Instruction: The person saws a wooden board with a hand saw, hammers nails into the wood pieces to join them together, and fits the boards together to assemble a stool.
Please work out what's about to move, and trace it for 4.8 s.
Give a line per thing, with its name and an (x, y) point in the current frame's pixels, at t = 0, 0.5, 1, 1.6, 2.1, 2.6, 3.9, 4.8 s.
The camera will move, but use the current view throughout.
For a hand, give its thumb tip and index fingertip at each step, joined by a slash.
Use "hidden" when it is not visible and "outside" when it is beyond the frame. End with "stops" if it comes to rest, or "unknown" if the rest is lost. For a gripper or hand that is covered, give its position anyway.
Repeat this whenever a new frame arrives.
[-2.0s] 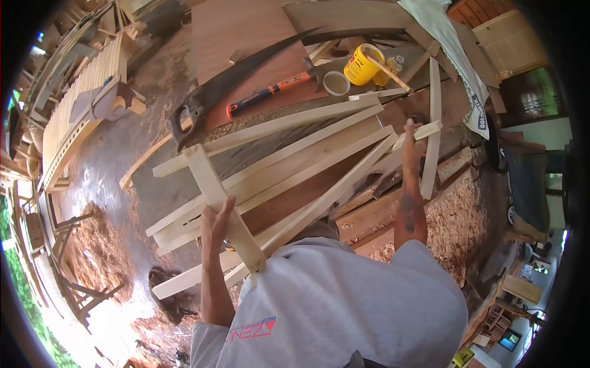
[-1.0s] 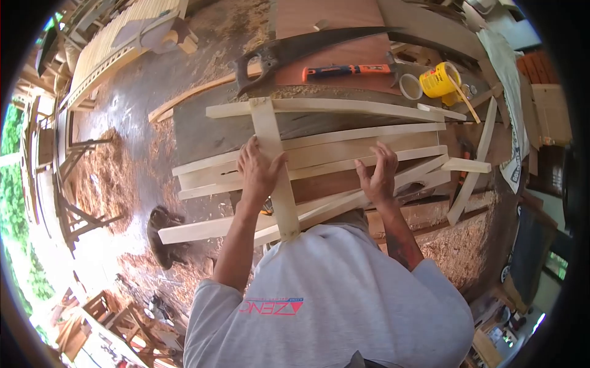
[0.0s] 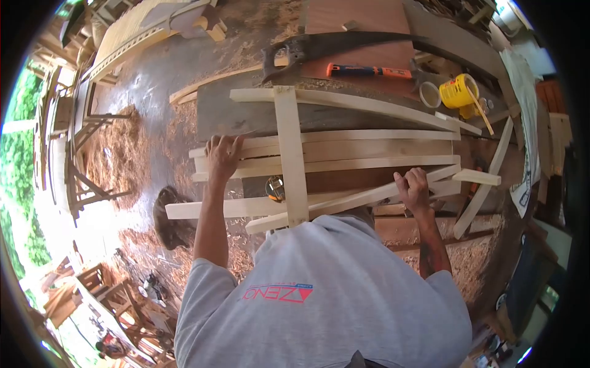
pale wooden folding stool frame: (330, 152) (343, 152) (342, 151) (327, 148) (325, 148) (320, 152) (312, 155) (311, 151)
black and yellow tape measure: (276, 189) (276, 189) (278, 197) (218, 99) stops
left hand: (240, 137)/(234, 137) (230, 150)/(217, 143) (284, 204)/(281, 178) (222, 109)/(214, 91) (213, 144)/(206, 138) (215, 153)/(209, 154) (186, 158)/(202, 163) (229, 144)/(236, 161)
right hand: (398, 173)/(407, 182) (399, 170)/(405, 180) (399, 169)/(405, 179) (349, 208)/(358, 191) (348, 205)/(357, 190) (345, 203)/(354, 188) (346, 209)/(352, 192) (330, 204)/(340, 198)

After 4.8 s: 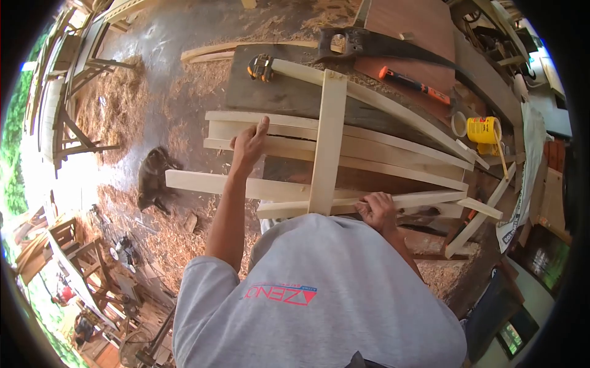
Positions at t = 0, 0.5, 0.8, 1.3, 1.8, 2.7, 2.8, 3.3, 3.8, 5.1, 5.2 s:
pale wooden folding stool frame: (352, 147) (359, 151) (357, 151) (373, 152) (356, 154) (375, 152) (372, 151) (375, 151) (376, 152) (420, 195) (414, 202)
left hand: (266, 116)/(265, 136) (262, 119)/(265, 133) (263, 123)/(265, 135) (261, 126)/(265, 128) (262, 122)/(262, 135) (258, 118)/(263, 129) (259, 118)/(262, 133) (264, 120)/(257, 138) (302, 119)/(272, 111) (333, 127)/(312, 117) (325, 130)/(304, 119)
right hand: (356, 203)/(366, 199) (356, 210)/(367, 200) (360, 215)/(368, 200) (359, 213)/(365, 198) (315, 184)/(320, 179) (316, 189)/(324, 176) (312, 184)/(323, 172) (365, 187)/(377, 175) (485, 209)/(482, 211) (495, 255)/(490, 258) (496, 268)/(492, 268)

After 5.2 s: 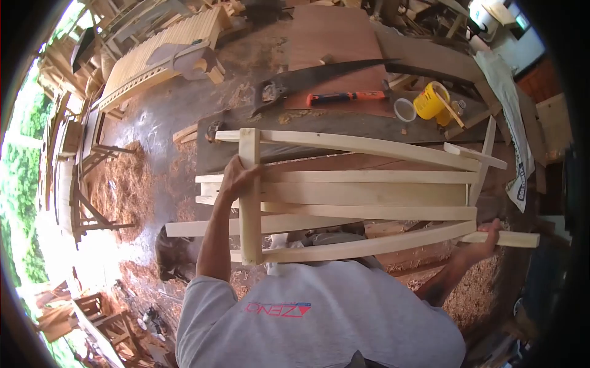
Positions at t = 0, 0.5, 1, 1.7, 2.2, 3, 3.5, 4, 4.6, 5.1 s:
pale wooden folding stool frame: (350, 193) (233, 228) (171, 216) (141, 198) (158, 204) (168, 212) (165, 209) (155, 224) (145, 242) (147, 249)
left hand: (260, 164)/(249, 162) (179, 206)/(176, 196) (153, 225)/(153, 219) (146, 225)/(149, 225) (159, 223)/(161, 223) (179, 221)/(180, 218) (185, 215)/(185, 211) unknown
right hand: (496, 220)/(492, 224) (449, 265)/(439, 263) (218, 175)/(231, 174) (124, 182)/(126, 185) (145, 190)/(146, 190) (137, 209)/(140, 211) (121, 214)/(121, 203) unknown

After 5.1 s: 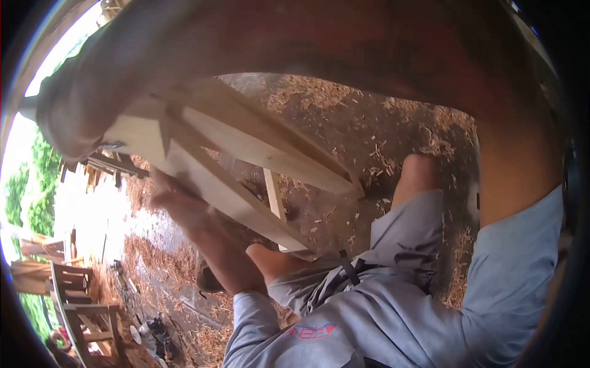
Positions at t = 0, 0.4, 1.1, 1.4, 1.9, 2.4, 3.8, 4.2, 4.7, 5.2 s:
pale wooden folding stool frame: (235, 147) (269, 144) (236, 112) (269, 80) (311, 91) (284, 115) (246, 110) (246, 102) (273, 76) (305, 105)
left hand: (181, 162)/(156, 148) (184, 131)/(157, 118) (197, 125)/(176, 103) (228, 102)/(216, 83) (249, 80)/(212, 36) (220, 100)/(196, 70) (247, 169)/(239, 172) (244, 154)/(235, 154) (346, 179)/(319, 163) (377, 175)/(365, 183)
right hand: (117, 123)/(109, 111) (231, 71)/(237, 57) (343, 141)/(331, 131) (261, 14)/outside (348, 50)/outside (315, 29)/outside (233, 33)/(227, 13) (253, 36)/(251, 15) (288, 8)/outside (301, 32)/(303, 20)

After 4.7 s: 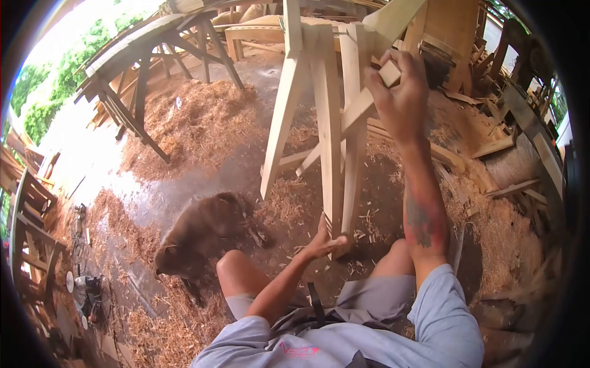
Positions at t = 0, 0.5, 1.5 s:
pale wooden folding stool frame: (324, 115) (334, 151) (381, 181)
left hand: (340, 230)/(320, 207) (365, 235)/(351, 240) (314, 158)/(326, 178)
right hand: (375, 70)/(385, 60) (367, 90)/(374, 81) (446, 164)/(456, 164)

